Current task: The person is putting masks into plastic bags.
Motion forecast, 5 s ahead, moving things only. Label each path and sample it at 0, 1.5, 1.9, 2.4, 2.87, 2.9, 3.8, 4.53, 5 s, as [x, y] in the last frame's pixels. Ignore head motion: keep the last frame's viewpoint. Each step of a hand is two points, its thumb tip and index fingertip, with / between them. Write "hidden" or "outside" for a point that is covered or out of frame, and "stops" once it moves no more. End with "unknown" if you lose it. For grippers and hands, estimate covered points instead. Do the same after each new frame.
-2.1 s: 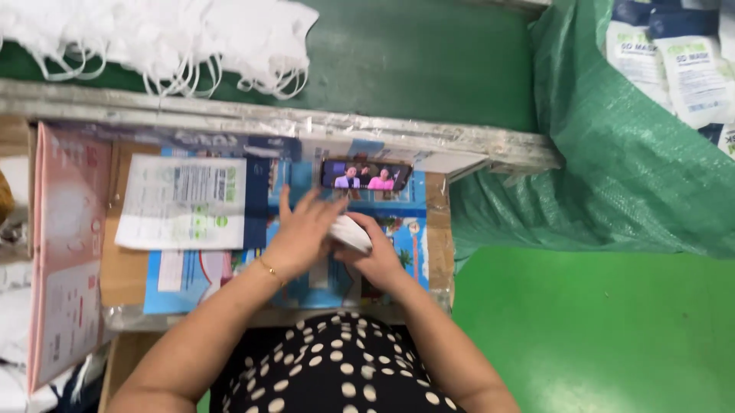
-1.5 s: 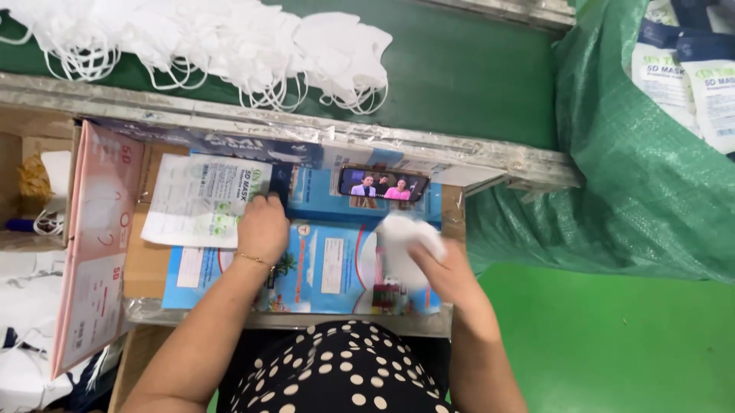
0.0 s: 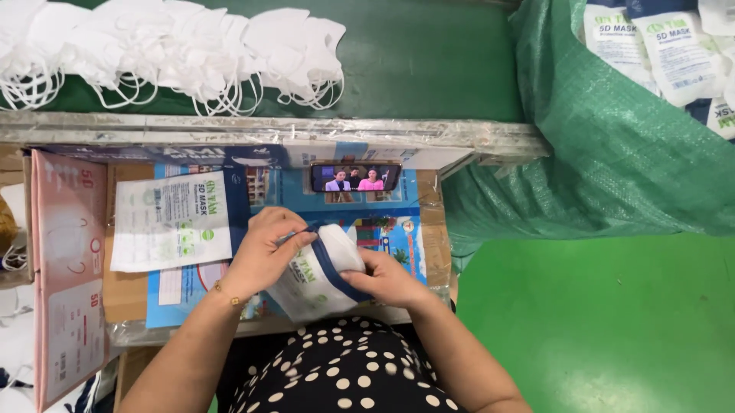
stack of white masks: [294, 52] [310, 44] [369, 231] [336, 244] [344, 257] [345, 257] [323, 273] [290, 321] [359, 229]
white and navy plastic mask bag: [180, 219] [180, 219] [180, 219] [180, 219] [180, 219] [180, 219] [183, 226] [200, 221] [310, 224]
left hand: [312, 242]/[310, 238] [321, 67]/[320, 39] [333, 248]/[328, 185] [323, 258]/[340, 204] [319, 259]/[335, 222] [307, 253]/[320, 220] [248, 221]/[237, 210] [257, 214]/[248, 215] [322, 248]/[311, 247]
right hand: [345, 278]/[339, 268] [487, 225]/[482, 209] [383, 244]/[384, 221] [335, 269]/[354, 213] [347, 268]/[342, 248] [354, 269]/[348, 248] [349, 275]/[347, 260] [329, 329]/[318, 312] [343, 238]/[346, 226]

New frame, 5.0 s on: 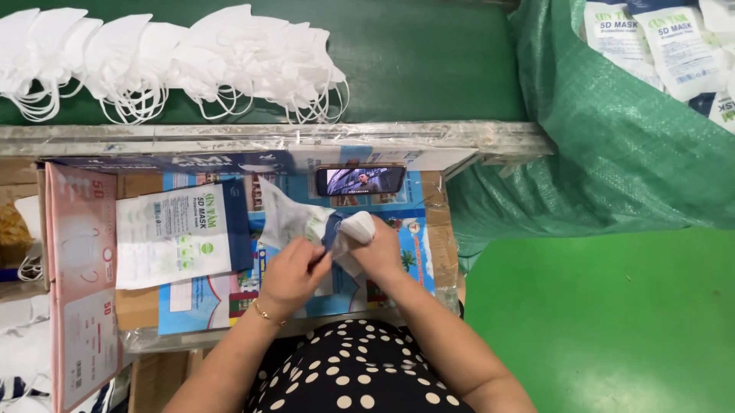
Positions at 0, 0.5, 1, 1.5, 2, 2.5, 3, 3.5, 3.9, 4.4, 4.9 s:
stack of white masks: [355, 231] [345, 258] hidden hidden hidden hidden hidden hidden hidden hidden hidden
stack of white masks: [295, 67] [295, 67] [295, 67] [295, 67] [436, 159] [332, 248] [340, 244] [444, 256] [370, 238] [328, 260] [337, 254]
white and navy plastic mask bag: [299, 227] [319, 291] [315, 296] [472, 155] hidden hidden hidden hidden hidden hidden hidden
white and navy plastic mask bag: [184, 234] [184, 234] [184, 234] [184, 234] [184, 234] [184, 234] [184, 234] [177, 229] [186, 233] [277, 221] [313, 283]
left hand: [322, 251]/[311, 250] [321, 266]/[322, 250] [331, 266]/[323, 259] [331, 152]/[320, 111] [403, 172]/[420, 139] [307, 273]/[318, 210] [330, 263]/[343, 218] [240, 230]/[233, 214] [239, 225]/[231, 217] [313, 259]/[298, 256] [313, 247]/[308, 230]
right hand: [343, 240]/[345, 228] [345, 282]/[338, 261] [348, 287]/[343, 243] [480, 213]/[475, 197] [447, 227]/[489, 189] [344, 257]/[343, 235] [329, 269]/[334, 235] [409, 243]/[407, 231] [379, 242]/[373, 238] [328, 254]/[337, 239] [335, 280]/[333, 263]

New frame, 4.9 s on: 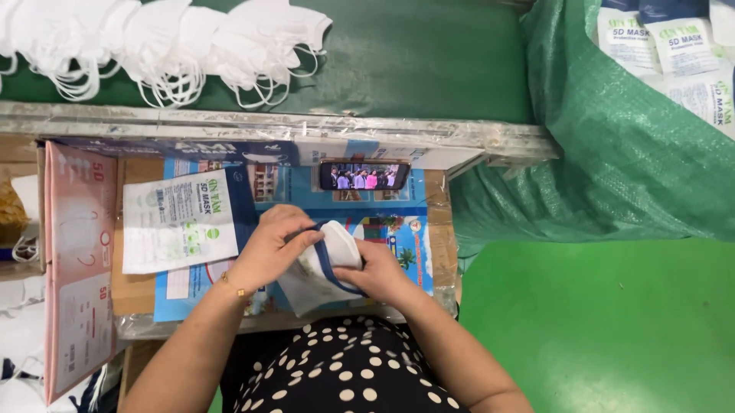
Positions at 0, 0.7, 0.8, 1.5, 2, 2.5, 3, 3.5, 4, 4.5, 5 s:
stack of white masks: [269, 41] [269, 41] [269, 41] [332, 37] [365, 203] [344, 238] [379, 276] [393, 254] [318, 262] [339, 254] hidden
white and navy plastic mask bag: [316, 275] [333, 286] [333, 285] outside hidden hidden hidden hidden hidden hidden hidden
white and navy plastic mask bag: [188, 219] [188, 219] [188, 219] [188, 219] [188, 219] [188, 219] [172, 225] [190, 211] [288, 224] [313, 267] [338, 290]
white and navy plastic mask bag: hidden hidden hidden hidden hidden hidden hidden hidden [251, 225] [281, 227] [281, 227]
left hand: [315, 239]/[310, 221] [336, 261]/[334, 258] [337, 260]/[331, 257] [338, 57]/[335, 39] [305, 221]/[301, 174] [333, 255]/[346, 204] [257, 226]/[244, 201] [239, 219]/[227, 205] [313, 258]/[302, 243] [316, 244]/[310, 214] [333, 280]/[328, 262]
right hand: [335, 273]/[333, 255] [345, 262]/[342, 251] [353, 262]/[348, 257] [472, 229]/[464, 214] [376, 232]/[383, 205] [334, 254]/[347, 214] [389, 265]/[383, 256] [425, 240]/[412, 248] [321, 269]/[327, 241] [336, 281]/[327, 269] [344, 293]/[342, 286]

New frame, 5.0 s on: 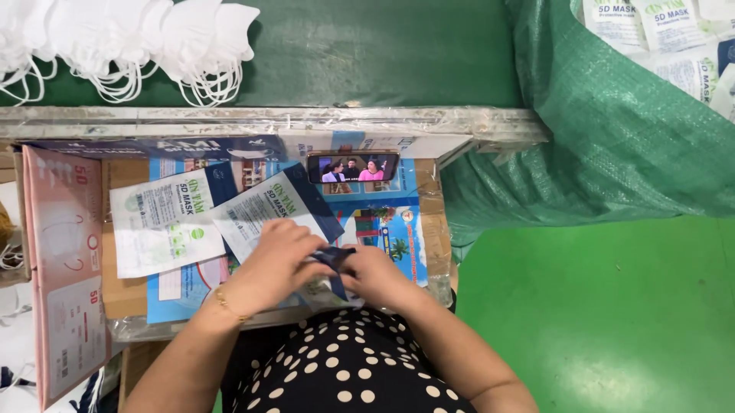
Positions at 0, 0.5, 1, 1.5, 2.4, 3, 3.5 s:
stack of white masks: [207, 40] [207, 40] [241, 36] [390, 218] [486, 259] [349, 244] [318, 254]
white and navy plastic mask bag: [330, 279] [325, 272] [687, 38] hidden hidden hidden hidden
white and navy plastic mask bag: [273, 215] [273, 215] [273, 215] [273, 215] [249, 205] [222, 215] [283, 212]
left hand: [330, 273]/[325, 255] [326, 250]/[318, 249] [288, 97]/[254, 28] [372, 236]/[382, 210] [300, 233]/[295, 206] [268, 214]/[260, 213] [322, 260]/[310, 242]
right hand: [342, 285]/[341, 278] [357, 257]/[350, 253] [569, 185]/[556, 153] [400, 240]/[408, 211] [421, 234]/[420, 237] [363, 269]/[355, 251] [328, 263]/[333, 230]

